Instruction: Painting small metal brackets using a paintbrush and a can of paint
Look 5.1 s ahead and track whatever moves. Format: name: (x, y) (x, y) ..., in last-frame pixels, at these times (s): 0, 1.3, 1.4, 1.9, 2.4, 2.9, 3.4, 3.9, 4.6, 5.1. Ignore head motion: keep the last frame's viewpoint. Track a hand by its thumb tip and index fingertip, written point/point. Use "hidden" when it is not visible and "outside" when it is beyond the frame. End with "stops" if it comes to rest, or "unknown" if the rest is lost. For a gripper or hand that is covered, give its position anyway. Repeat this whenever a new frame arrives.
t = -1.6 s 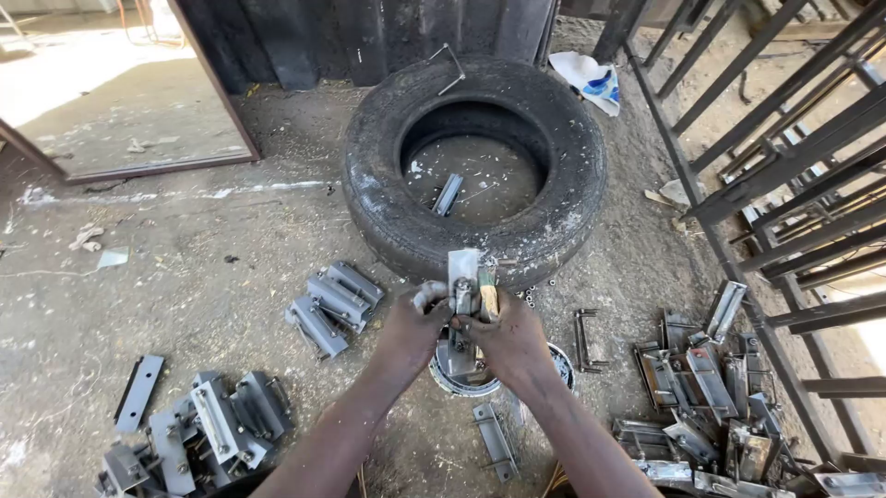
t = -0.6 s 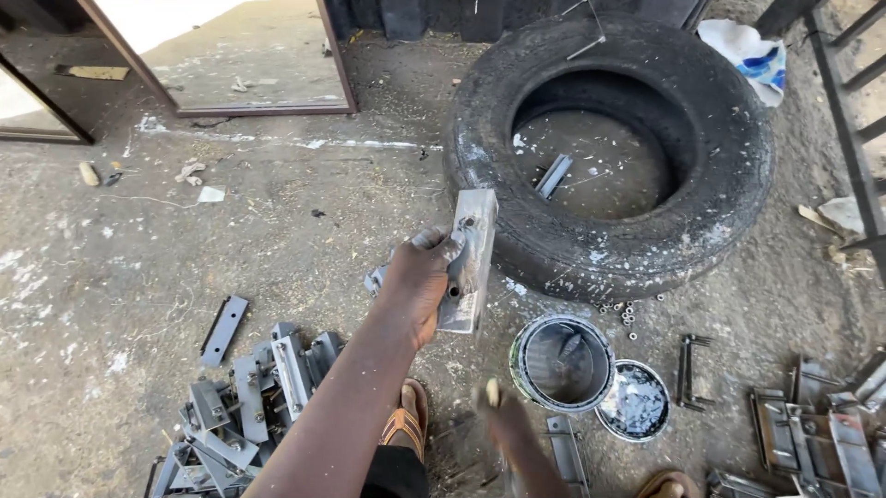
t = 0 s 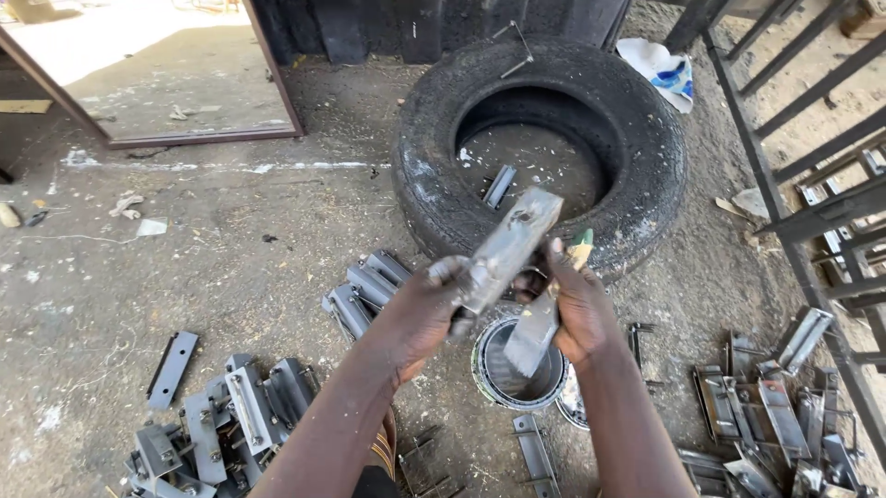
metal angle bracket with holes: (504, 255) (453, 224) (457, 226) (484, 242) (499, 245) (509, 255) (571, 268) (602, 297) (594, 281) (612, 297)
paintbrush with green-tipped yellow handle: (552, 304) (537, 342) (545, 340) (568, 355) (573, 367) (624, 306) (643, 300) (795, 238) (695, 307) (772, 287)
left hand: (484, 273)/(486, 290) (440, 251)/(450, 258) (444, 253)/(452, 258) (472, 256)/(474, 262) (484, 274)/(493, 270) (496, 270)/(499, 285) (531, 282)/(528, 299) (555, 303)/(551, 316) (540, 297)/(545, 303) (552, 312)/(564, 316)
right hand: (549, 247)/(536, 256) (534, 338)/(534, 338) (544, 332)/(547, 336) (581, 350)/(570, 350) (577, 365)/(572, 366) (634, 296)/(621, 306) (647, 305)/(636, 282) (769, 239)/(771, 221) (663, 328)/(661, 304) (761, 284)/(734, 292)

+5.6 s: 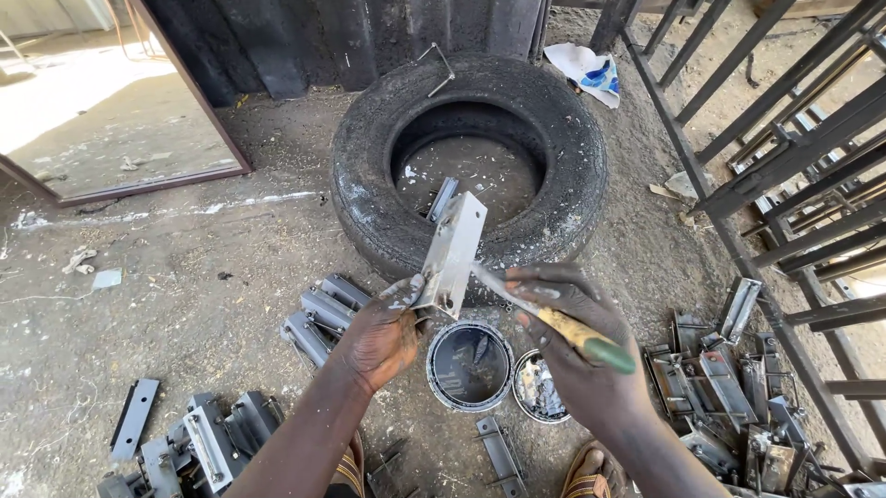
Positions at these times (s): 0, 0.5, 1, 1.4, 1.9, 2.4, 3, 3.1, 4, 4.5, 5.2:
metal angle bracket with holes: (453, 255) (460, 251) (495, 287) (474, 257) (493, 282) (457, 276) (492, 282) (479, 278) (504, 292) (490, 284) (482, 264)
paintbrush with green-tipped yellow handle: (550, 317) (530, 302) (631, 242) (523, 337) (647, 244) (612, 255) (548, 285) (519, 304) (622, 241) (603, 247) (553, 269)
left hand: (420, 286)/(435, 283) (430, 296)/(443, 285) (438, 315)/(466, 301) (427, 297)/(447, 285) (446, 305)/(457, 308) (438, 321)/(436, 297) (454, 338)/(466, 337) (449, 331)/(460, 332) (462, 328)/(472, 323) (456, 323)/(467, 315) (450, 314)/(460, 311)
right hand: (521, 316)/(516, 286) (512, 322)/(497, 305) (606, 250)/(605, 229) (501, 350)/(495, 311) (624, 241)/(630, 224) (604, 255)/(594, 247) (539, 288)/(529, 273) (512, 323)/(497, 307) (610, 240)/(600, 237) (591, 247)/(591, 232) (547, 275)/(536, 253)

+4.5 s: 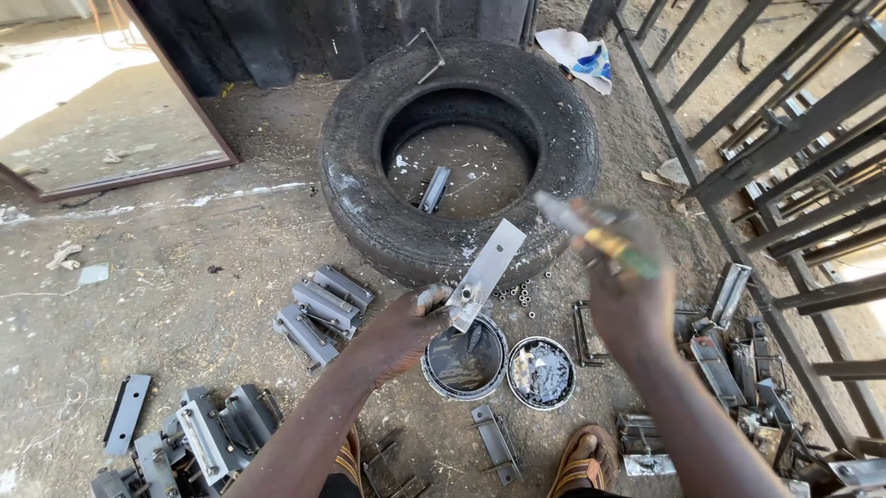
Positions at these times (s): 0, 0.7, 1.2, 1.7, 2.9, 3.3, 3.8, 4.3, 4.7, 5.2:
metal angle bracket with holes: (483, 274) (475, 254) (484, 267) (486, 266) (477, 275) (443, 246) (466, 246) (484, 260) (472, 243) (464, 303)
paintbrush with green-tipped yellow handle: (595, 235) (545, 258) (574, 238) (569, 242) (613, 226) (499, 323) (545, 283) (591, 249) (636, 232) (495, 295)
left hand: (449, 313)/(460, 306) (443, 305)/(453, 301) (446, 313)/(458, 310) (437, 312)/(453, 301) (433, 289)/(434, 295) (406, 288)/(426, 276) (414, 281)/(432, 274) (422, 289)/(441, 287) (439, 293)/(448, 289) (437, 314)/(446, 312)
right hand: (583, 235)/(583, 219) (540, 264)/(528, 242) (551, 254)/(543, 234) (556, 240)/(546, 244) (603, 228)/(595, 212) (488, 342)/(480, 326) (520, 284)/(517, 262) (596, 244)/(578, 243) (611, 235)/(616, 204) (509, 305)/(504, 289)

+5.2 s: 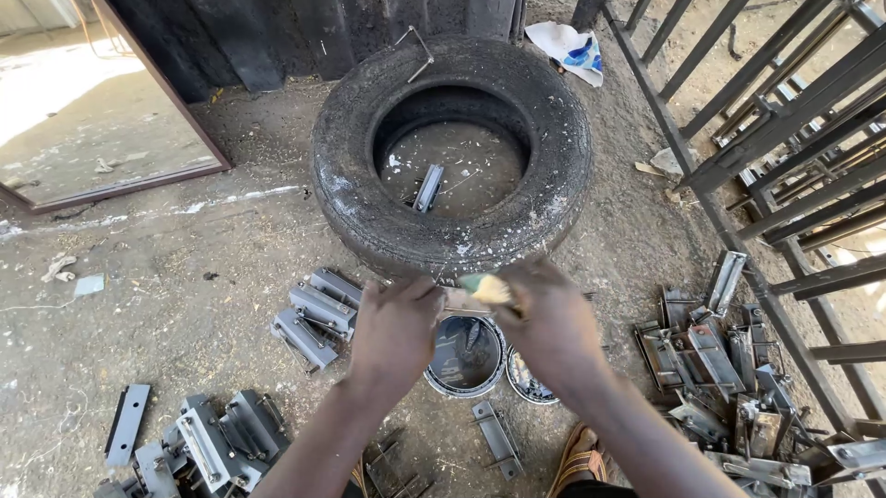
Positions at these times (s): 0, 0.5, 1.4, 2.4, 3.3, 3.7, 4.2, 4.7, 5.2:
metal angle bracket with holes: (457, 300) (465, 290) (454, 268) (370, 212) (404, 225) (446, 243) (479, 276) (485, 260) (499, 263)
paintbrush with green-tipped yellow handle: (487, 290) (470, 310) (459, 305) (464, 348) (489, 344) (553, 268) (548, 261) (582, 247) (607, 239)
left hand: (430, 312)/(439, 310) (447, 327)/(454, 306) (428, 293)/(442, 311) (340, 245)/(355, 250) (368, 262)/(381, 269) (404, 267)/(405, 267) (455, 287)/(456, 301) (448, 279)/(452, 288) (455, 283)/(457, 292)
right hand: (501, 300)/(496, 285) (488, 319)/(484, 303) (484, 308)/(467, 296) (456, 353)/(470, 352) (485, 351)/(487, 361) (548, 264)/(546, 268) (539, 256)/(543, 269) (574, 242)/(571, 250) (596, 238)/(593, 246)

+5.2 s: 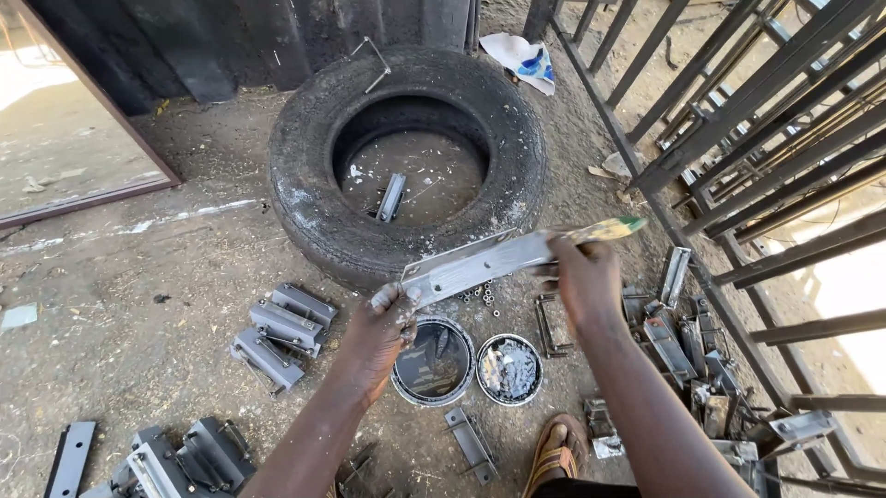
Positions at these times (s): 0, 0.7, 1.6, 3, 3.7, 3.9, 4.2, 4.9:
metal angle bracket with holes: (460, 270) (450, 266) (453, 282) (446, 280) (446, 280) (461, 287) (467, 289) (442, 256)
paintbrush with green-tipped yellow handle: (561, 242) (556, 245) (500, 269) (481, 266) (472, 263) (483, 251) (510, 240) (570, 220)
left hand: (418, 292)/(420, 301) (413, 284)/(417, 293) (410, 295)/(416, 306) (410, 289)/(418, 307) (413, 284)/(425, 308) (425, 296)/(435, 314) (424, 296)/(431, 310) (400, 274)/(400, 292)
right hand: (550, 241)/(548, 249) (545, 248)/(540, 234) (500, 282)/(495, 268) (480, 274)/(478, 261) (466, 285)/(460, 272) (469, 265)/(465, 250) (491, 265)/(489, 247) (550, 241)/(551, 220)

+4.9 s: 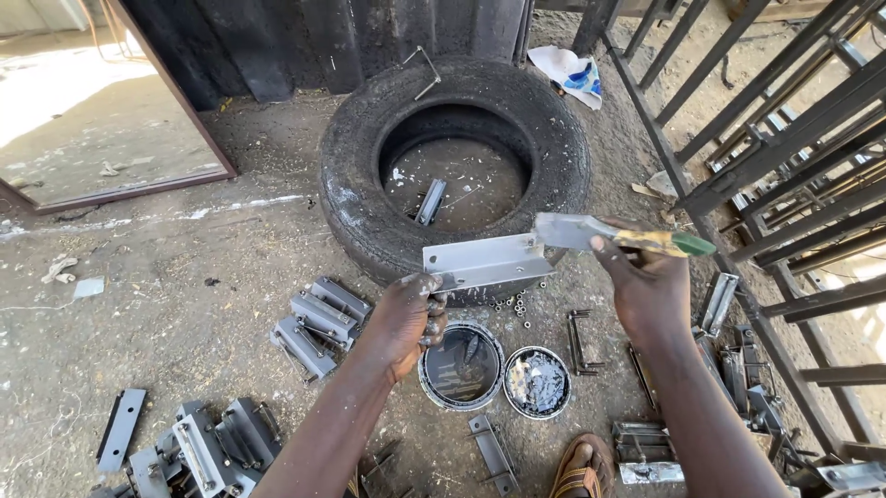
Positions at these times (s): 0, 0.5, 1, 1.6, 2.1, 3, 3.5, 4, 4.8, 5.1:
metal angle bracket with holes: (487, 263) (496, 264) (501, 268) (499, 286) (492, 271) (504, 255) (506, 262) (508, 266) (498, 265) (498, 271)
paintbrush with green-tipped yellow handle: (620, 237) (623, 241) (597, 249) (541, 253) (573, 245) (629, 245) (577, 256) (568, 263) (598, 256) (581, 266)
left hand: (445, 277)/(444, 294) (449, 283)/(448, 297) (456, 283)/(451, 300) (461, 290)/(468, 309) (452, 281)/(452, 298) (448, 267)/(458, 285) (465, 272)/(466, 293) (465, 276)/(466, 294) (453, 277)/(458, 290) (458, 281)/(461, 293)
right hand: (597, 257)/(600, 236) (600, 255)/(601, 239) (570, 254)/(570, 240) (518, 264)/(522, 242) (544, 251)/(544, 228) (611, 244)/(609, 248) (558, 259)/(550, 253) (552, 270)/(548, 252) (577, 270)/(584, 269) (558, 271)/(555, 251)

